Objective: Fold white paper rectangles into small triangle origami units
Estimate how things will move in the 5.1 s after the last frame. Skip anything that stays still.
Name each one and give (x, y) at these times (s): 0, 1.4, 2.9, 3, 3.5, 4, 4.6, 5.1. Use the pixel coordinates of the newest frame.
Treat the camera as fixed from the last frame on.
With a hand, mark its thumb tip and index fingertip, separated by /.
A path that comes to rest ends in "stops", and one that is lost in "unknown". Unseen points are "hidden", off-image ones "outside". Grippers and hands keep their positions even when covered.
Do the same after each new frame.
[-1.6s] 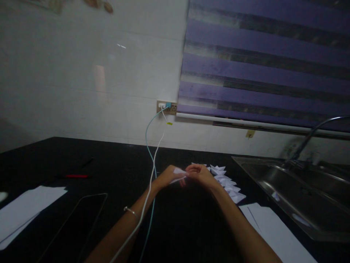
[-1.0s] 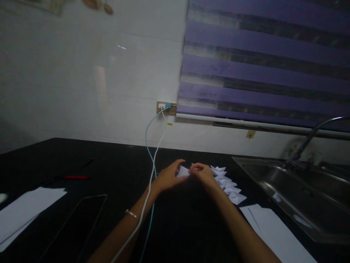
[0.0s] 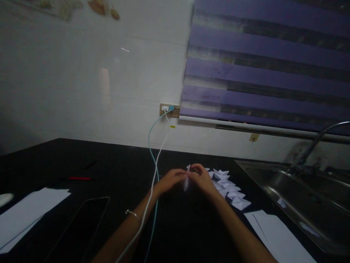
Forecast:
left hand: (187, 176)/(189, 175) (187, 176)/(190, 177) (187, 176)/(190, 177) (188, 177)/(191, 179) (187, 175)/(191, 181) (190, 179)/(188, 191) (191, 183)/(182, 194) (185, 171)/(186, 178)
right hand: (188, 172)/(191, 168) (191, 176)/(191, 178) (193, 171)/(190, 170) (190, 173)/(188, 174) (190, 175)/(191, 175) (189, 173)/(188, 175) (192, 169)/(193, 176) (189, 172)/(187, 165)

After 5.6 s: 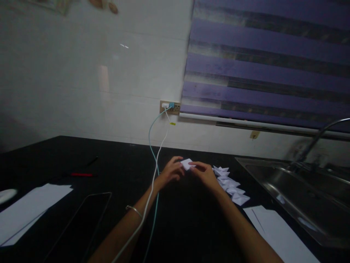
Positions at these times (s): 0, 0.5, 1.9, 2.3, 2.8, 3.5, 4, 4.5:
folded white origami paper: (187, 164) (187, 165) (186, 164) (186, 165) (187, 170) (184, 171) (190, 178) (184, 188)
left hand: (182, 164)/(183, 160) (183, 165)/(184, 163) (182, 163)/(181, 163) (181, 165)/(183, 163) (182, 169)/(181, 170) (181, 169)/(182, 171) (188, 177)/(190, 169) (187, 184)/(184, 188)
right hand: (191, 169)/(189, 165) (191, 168)/(189, 163) (192, 164)/(191, 163) (194, 167)/(192, 165) (193, 170)/(192, 171) (191, 171)/(190, 172) (194, 180)/(196, 177) (191, 188)/(190, 182)

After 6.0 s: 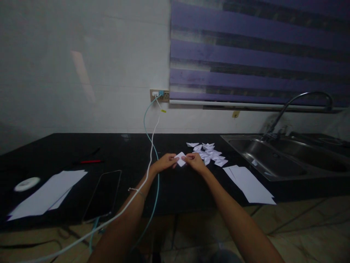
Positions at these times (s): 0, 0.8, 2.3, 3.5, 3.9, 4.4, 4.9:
left hand: (180, 159)/(177, 165) (177, 158)/(174, 164) (176, 157)/(179, 155) (179, 159)/(179, 165) (179, 159)/(180, 163) (180, 162)/(180, 167) (180, 159)/(178, 166)
right hand: (183, 157)/(185, 163) (181, 161)/(179, 162) (184, 159)/(181, 155) (184, 160)/(182, 155) (184, 156)/(181, 157) (183, 157)/(182, 159) (183, 157)/(183, 159)

